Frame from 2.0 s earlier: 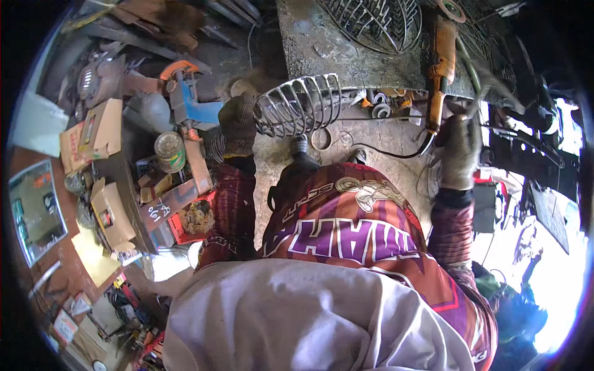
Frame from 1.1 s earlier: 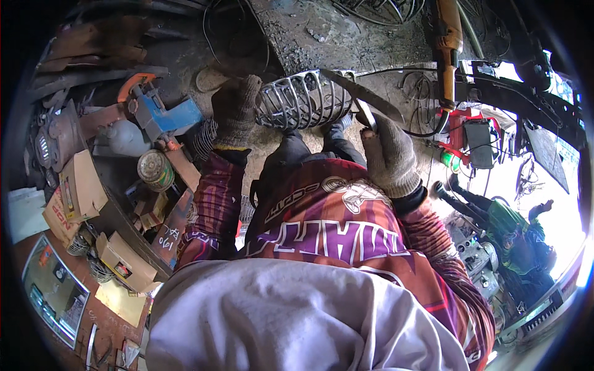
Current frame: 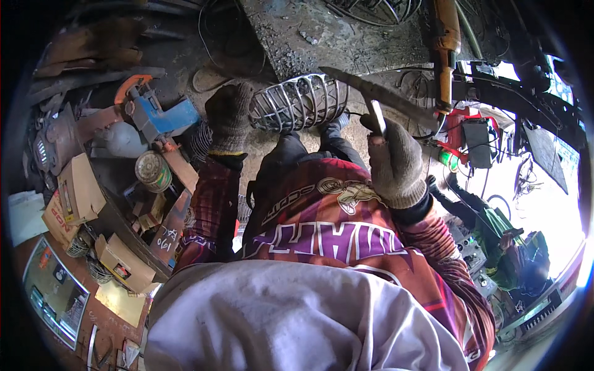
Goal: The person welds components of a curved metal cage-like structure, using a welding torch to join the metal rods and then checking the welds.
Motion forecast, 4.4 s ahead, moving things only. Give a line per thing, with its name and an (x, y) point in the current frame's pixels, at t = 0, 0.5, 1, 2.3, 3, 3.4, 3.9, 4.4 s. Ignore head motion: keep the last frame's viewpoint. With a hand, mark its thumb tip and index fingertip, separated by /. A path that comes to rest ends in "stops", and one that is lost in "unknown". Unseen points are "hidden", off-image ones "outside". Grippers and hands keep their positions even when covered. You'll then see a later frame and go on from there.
T-shaped metal chipping hammer: (374, 109) (358, 104) (374, 109) (373, 112) (357, 113) (371, 104) (355, 115) (371, 120)
left hand: (249, 89)/(242, 91) (256, 89)/(247, 96) (252, 91)/(249, 93) (252, 92)/(244, 94) (251, 101)/(245, 90) (255, 91)/(249, 98) stops

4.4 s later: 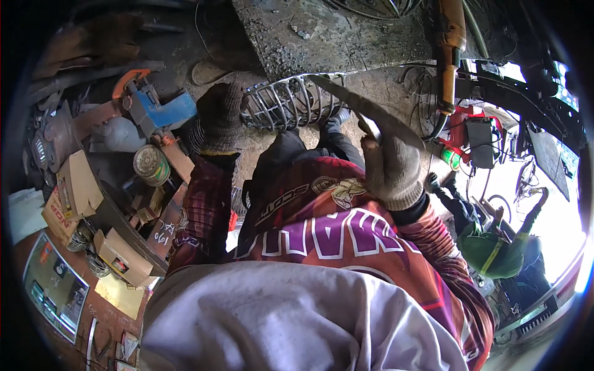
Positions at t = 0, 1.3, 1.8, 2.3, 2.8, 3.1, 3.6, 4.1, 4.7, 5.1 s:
T-shaped metal chipping hammer: (366, 121) (367, 126) (353, 105) (353, 108) (370, 94) (365, 92) (351, 101) (369, 102) (365, 106) (348, 108)
left hand: (245, 90)/(238, 94) (244, 93)/(238, 92) (241, 92)/(237, 97) (242, 91)/(238, 99) (240, 94)/(235, 96) (240, 92)/(235, 101) (239, 95)/(237, 87) (237, 100)/(232, 100) (244, 93)/(238, 87) (240, 93)/(236, 94)

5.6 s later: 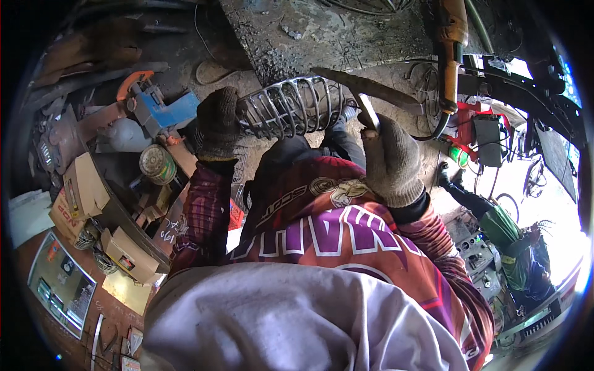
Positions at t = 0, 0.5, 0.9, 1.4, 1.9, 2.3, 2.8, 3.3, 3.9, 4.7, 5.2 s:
T-shaped metal chipping hammer: (364, 103) (369, 109) (355, 104) (366, 107) (348, 101) (364, 111) (350, 102) (368, 109) (361, 107) (355, 100) (400, 77)
left hand: (233, 96)/(233, 103) (235, 94)/(237, 98) (234, 89)/(240, 104) (233, 86)/(241, 101) (238, 92)/(243, 92) (240, 93)/(239, 90) (239, 89)/(245, 94) (240, 90)/(242, 100) (235, 83)/(247, 103) stops
right hand: (368, 131)/(369, 118) (365, 138)/(366, 123) (362, 131)/(365, 121) (367, 135)/(369, 130) (359, 133)/(362, 122) (365, 136)/(369, 126) (361, 133)/(364, 120) (369, 134)/(372, 121) (365, 133)/(368, 121) (364, 129)/(365, 120) (389, 120)/(386, 102)

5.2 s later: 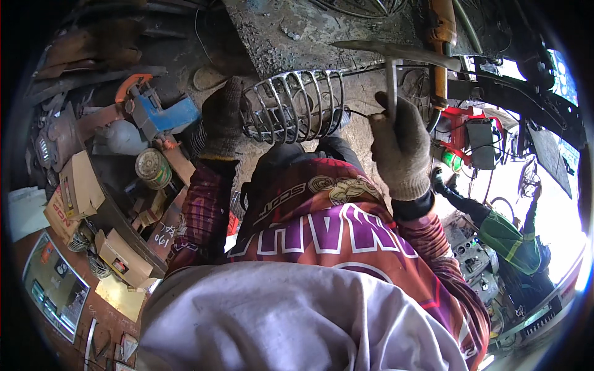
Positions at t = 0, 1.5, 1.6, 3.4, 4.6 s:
curved metal rod cage: (293, 107) (251, 123) (251, 122) (271, 108) (288, 103)
T-shaped metal chipping hammer: (391, 74) (368, 45) (369, 44) (383, 77) (340, 103)
left hand: (232, 82)/(245, 104) (140, 126)/(143, 110) (134, 126)/(140, 114) (211, 115)/(203, 116) (248, 104)/(245, 106)
right hand: (381, 115)/(378, 99) (372, 74)/(371, 71) (372, 74)/(371, 71) (369, 113)/(360, 101) (350, 134)/(345, 119)

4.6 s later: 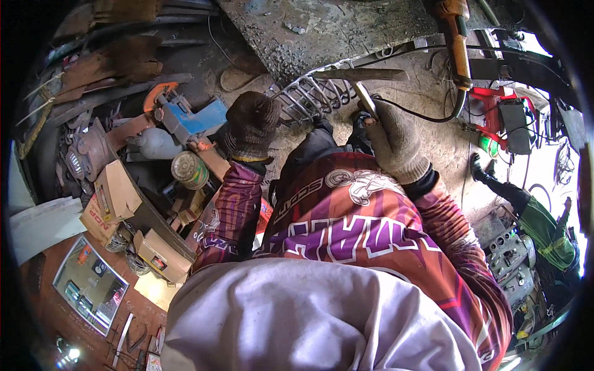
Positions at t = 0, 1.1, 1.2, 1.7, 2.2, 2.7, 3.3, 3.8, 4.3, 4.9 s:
curved metal rod cage: (311, 96) (312, 98) (310, 97) (311, 97) (311, 97) (313, 99) (312, 98) (318, 108) (319, 105) (319, 100)
T-shaped metal chipping hammer: (361, 91) (376, 85) (384, 87) (368, 84) (363, 90) (374, 90) (378, 82) (357, 89) (365, 87) (404, 62)
left hand: (270, 100)/(267, 102) (276, 102)/(264, 104) (275, 103)/(264, 104) (271, 101)/(267, 106) (272, 100)/(266, 105) (274, 102)/(265, 108) (275, 101)/(266, 110) (274, 110)/(275, 110) (270, 97)/(275, 112) (271, 96)/(273, 107)
right hand: (374, 122)/(368, 107) (377, 122)/(376, 106) (376, 122)/(377, 104) (375, 119)/(376, 98) (373, 122)/(373, 100) (376, 122)/(378, 100) (390, 116)/(387, 97) (377, 119)/(375, 95) (375, 119)/(376, 93) (401, 101)/(396, 87)

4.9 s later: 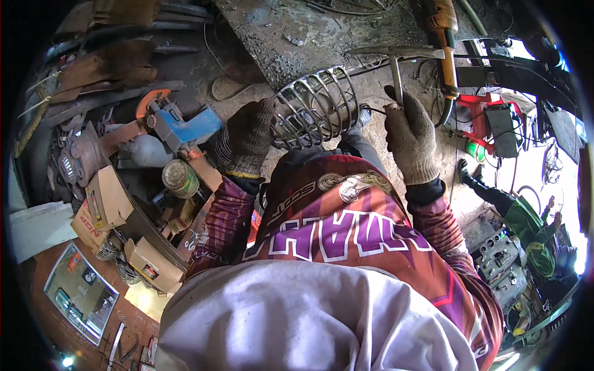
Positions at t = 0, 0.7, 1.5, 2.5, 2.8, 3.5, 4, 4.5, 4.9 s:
curved metal rod cage: (313, 109) (299, 111) (306, 116) (301, 112) (301, 111) (299, 109) (304, 111) (316, 105) (298, 92)
T-shaped metal chipping hammer: (395, 72) (411, 77) (412, 73) (475, 73) (497, 40) (475, 13) (462, 10) (476, 29) (476, 29)
left hand: (267, 104)/(268, 115) (267, 117)/(251, 127) (268, 127)/(249, 136) (238, 119)/(230, 122) (237, 114)/(230, 110) (229, 111)/(221, 107) (237, 112)/(232, 109) (239, 98)/(237, 106) (241, 79)/(241, 96)
right hand: (391, 109)/(386, 96) (398, 106)/(395, 96) (395, 102)/(392, 95) (447, 96)/(446, 79) (487, 49)/(481, 46) (465, 22)/(463, 17) (466, 29)/(468, 19) (471, 108)/(478, 105) (447, 125)/(451, 124)

